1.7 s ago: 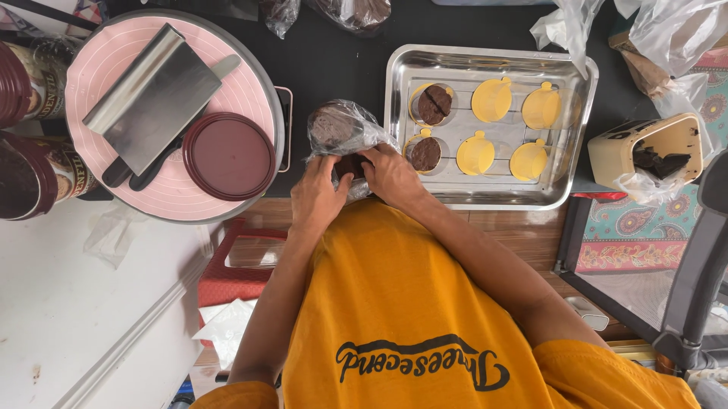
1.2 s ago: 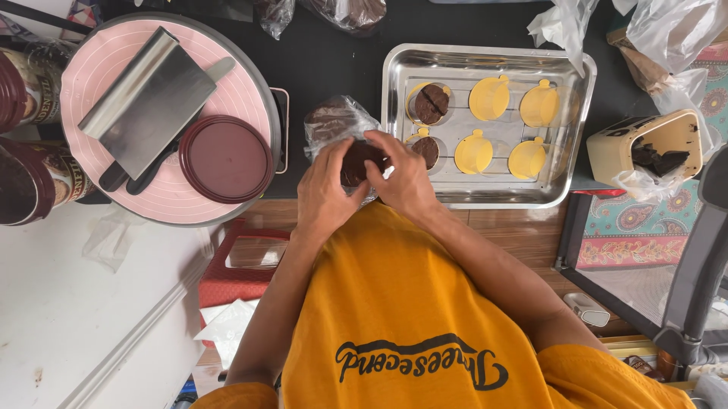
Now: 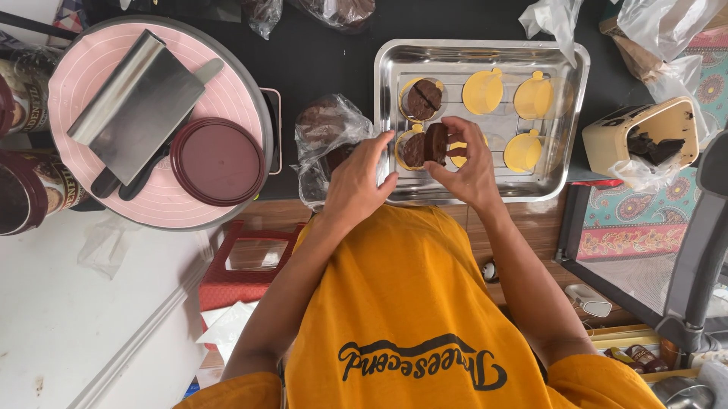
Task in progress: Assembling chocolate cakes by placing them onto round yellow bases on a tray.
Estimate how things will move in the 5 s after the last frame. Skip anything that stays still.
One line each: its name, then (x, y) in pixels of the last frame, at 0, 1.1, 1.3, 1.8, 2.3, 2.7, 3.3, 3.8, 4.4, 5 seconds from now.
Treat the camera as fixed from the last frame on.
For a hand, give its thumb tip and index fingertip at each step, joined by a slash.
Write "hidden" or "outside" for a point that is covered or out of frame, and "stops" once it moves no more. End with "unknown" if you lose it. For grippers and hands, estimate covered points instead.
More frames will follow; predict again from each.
round chocolate cake slice: (436, 144) (419, 153) (420, 153) (422, 148) (425, 148) (423, 146) (423, 147) stops
left hand: (401, 176)/(390, 129) (404, 156)/(405, 140) (405, 154)/(406, 141) (410, 157)/(404, 141) (408, 157)/(405, 142) (408, 156)/(405, 141) (408, 157)/(406, 142) (347, 163)/(343, 158) (337, 172)/(327, 157) (331, 173)/(322, 158)
right hand: (427, 163)/(443, 119) (414, 173)/(423, 131) (415, 170)/(423, 131) (421, 178)/(420, 158) (418, 186)/(415, 161) (411, 186)/(414, 161) (418, 178)/(415, 162) (414, 161)/(408, 151) (342, 178)/(347, 156) (359, 163)/(361, 150)

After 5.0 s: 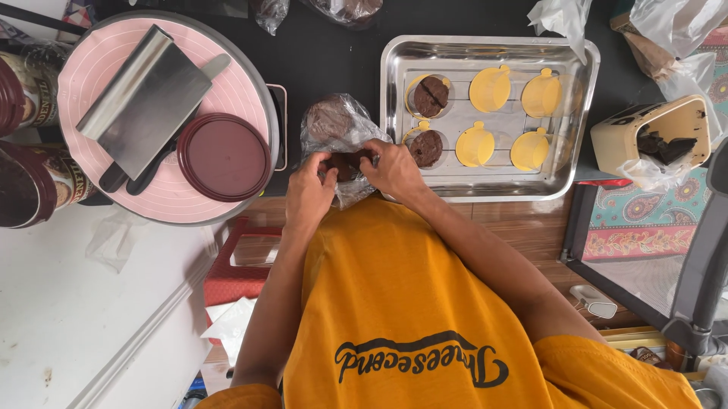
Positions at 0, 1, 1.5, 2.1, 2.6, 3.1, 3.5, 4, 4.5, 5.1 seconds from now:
round chocolate cake slice: (346, 166) (368, 161) (463, 126) (551, 115) (537, 106) (499, 96) (496, 94) (492, 93) (479, 87) (479, 87)
clear plastic bag of cake slices: (341, 137) (327, 134) (327, 134) (327, 134) (327, 134) (327, 134) (327, 134) (327, 134) (327, 134) (305, 129)
left hand: (337, 170)/(328, 155) (348, 161)/(350, 141) (390, 141)/(394, 127) (488, 89)/(478, 75) (481, 85)/(472, 80) (479, 69)/(476, 68) (488, 75)/(482, 71) (485, 82)/(479, 72) (471, 77)/(472, 63) (321, 161)/(326, 144)
right hand: (365, 160)/(367, 148) (376, 192)/(372, 134) (458, 156)/(473, 104) (552, 130)/(569, 96) (527, 128)/(551, 88) (485, 117)/(517, 67) (483, 115)/(512, 66) (481, 119)/(510, 70) (500, 115)/(507, 87) (380, 170)/(369, 157)

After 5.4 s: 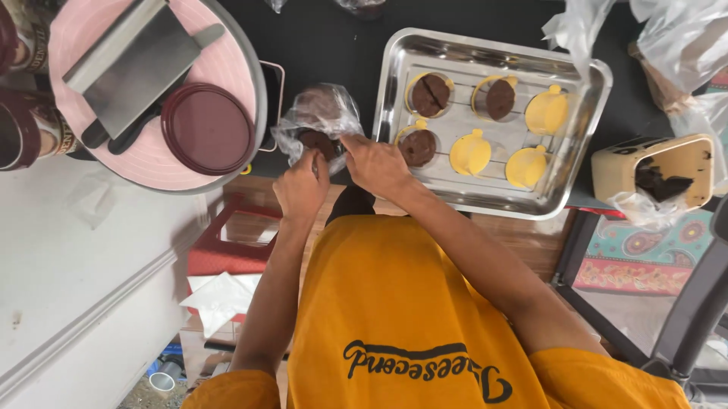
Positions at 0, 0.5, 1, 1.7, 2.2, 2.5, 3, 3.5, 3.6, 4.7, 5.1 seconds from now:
round chocolate cake slice: (320, 145) (310, 126) (310, 137) (314, 138) (329, 143) (367, 135) (503, 92) (511, 88) (511, 92) (505, 89) (501, 89)
clear plastic bag of cake slices: (318, 125) (309, 110) (311, 112) (311, 118) (317, 115) (317, 115) (317, 115) (317, 115) (317, 115) (317, 115) (324, 115)
left hand: (322, 153)/(319, 149) (323, 150)/(292, 118) (331, 152)/(286, 138) (326, 167)/(280, 128) (316, 141)/(318, 146) (356, 131)/(355, 139) (413, 92)/(419, 110) (401, 98)/(412, 117) (401, 100)/(410, 118) (389, 105)/(400, 119) (341, 114)/(349, 142)
right hand: (347, 155)/(340, 130) (336, 131)/(329, 99) (338, 129)/(334, 115) (324, 152)/(332, 133) (347, 149)/(352, 140) (369, 169)/(376, 108) (480, 120)/(516, 75) (495, 111)/(530, 64) (493, 113)/(528, 67) (490, 117)/(503, 100) (494, 107)/(500, 93)

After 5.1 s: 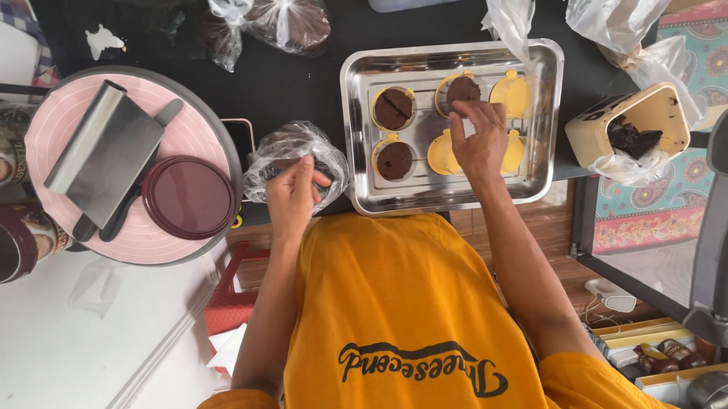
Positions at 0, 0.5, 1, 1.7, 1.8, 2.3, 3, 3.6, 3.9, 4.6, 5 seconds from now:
round chocolate cake slice: hidden hidden (287, 151) (280, 155) (280, 155) (282, 149) (280, 162) (280, 166) (288, 161) (492, 154) (492, 153)
clear plastic bag of cake slices: (296, 162) (286, 165) (292, 147) (289, 141) (289, 141) (287, 143) (280, 136) (294, 149) stops
left hand: (309, 159)/(325, 182) (280, 183)/(281, 180) (276, 175)/(253, 139) (305, 167)/(266, 136) (304, 167)/(265, 137) (304, 165)/(262, 140) (303, 172)/(257, 147) (307, 169)/(262, 144) (304, 169)/(264, 142) (447, 199)/(449, 175) (439, 198)/(424, 167)
right hand: (455, 116)/(456, 103) (298, 209)/(297, 200) (315, 173)/(314, 128) (293, 179)/(268, 128) (292, 178)/(267, 129) (292, 172)/(274, 120) (290, 186)/(267, 137) (282, 197)/(275, 136) (288, 193)/(281, 132) (477, 168)/(510, 142) (482, 166)/(507, 142)

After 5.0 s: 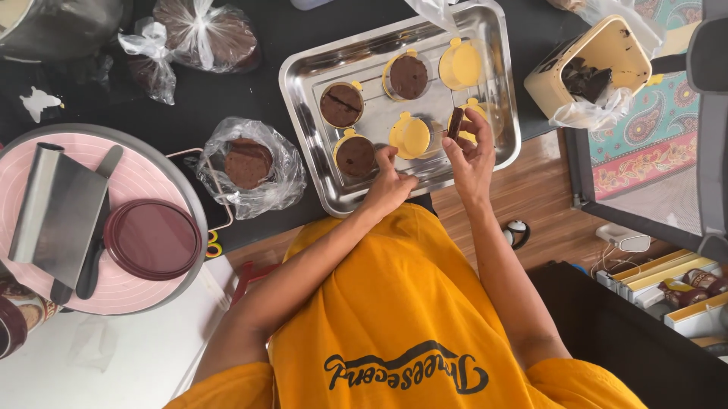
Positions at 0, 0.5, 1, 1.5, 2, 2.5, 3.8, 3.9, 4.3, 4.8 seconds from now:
round chocolate cake slice: (455, 124) (443, 130) (439, 131) (418, 137) (415, 140) (418, 140) (411, 139) stops
left hand: (414, 180)/(395, 151) (410, 178)/(389, 145) (411, 179)/(384, 137) (409, 176)/(387, 126) (405, 176)/(392, 125) (408, 178)/(392, 125) (408, 180)/(386, 132) (400, 188)/(387, 142) (263, 179)/(207, 151) (275, 173)/(213, 141)
right hand: (446, 139)/(467, 109) (434, 144)/(458, 110) (429, 149)/(454, 111) (410, 160)/(428, 114) (409, 161)/(426, 116) (420, 159)/(432, 132) (440, 155)/(449, 120) (443, 153)/(452, 121) (412, 147)/(412, 119) (291, 162)/(278, 149)

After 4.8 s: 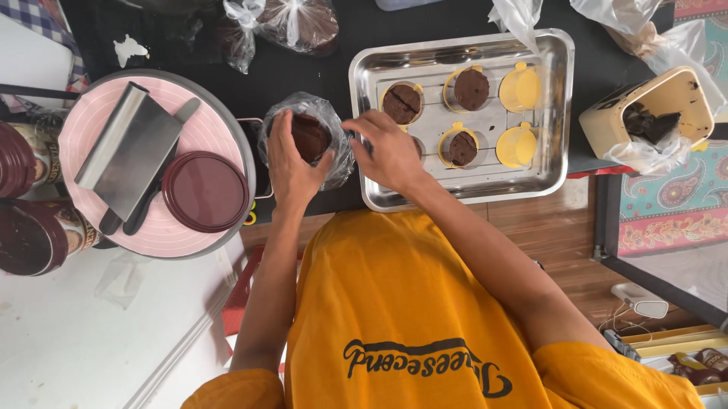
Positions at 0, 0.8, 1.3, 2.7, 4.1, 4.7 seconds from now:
round chocolate cake slice: (308, 137) (298, 145) (301, 145) (452, 145) (475, 150) (472, 148)
left hand: (330, 153)/(285, 109) (322, 161)/(278, 126) (320, 160)/(281, 125) (440, 167)/(462, 113) (456, 177)/(496, 122) (463, 157)/(481, 109)
right hand: (354, 142)/(346, 127) (304, 125)/(304, 117) (313, 138)/(303, 122) (482, 137)/(490, 124) (491, 163)/(497, 154) (483, 165)/(488, 155)

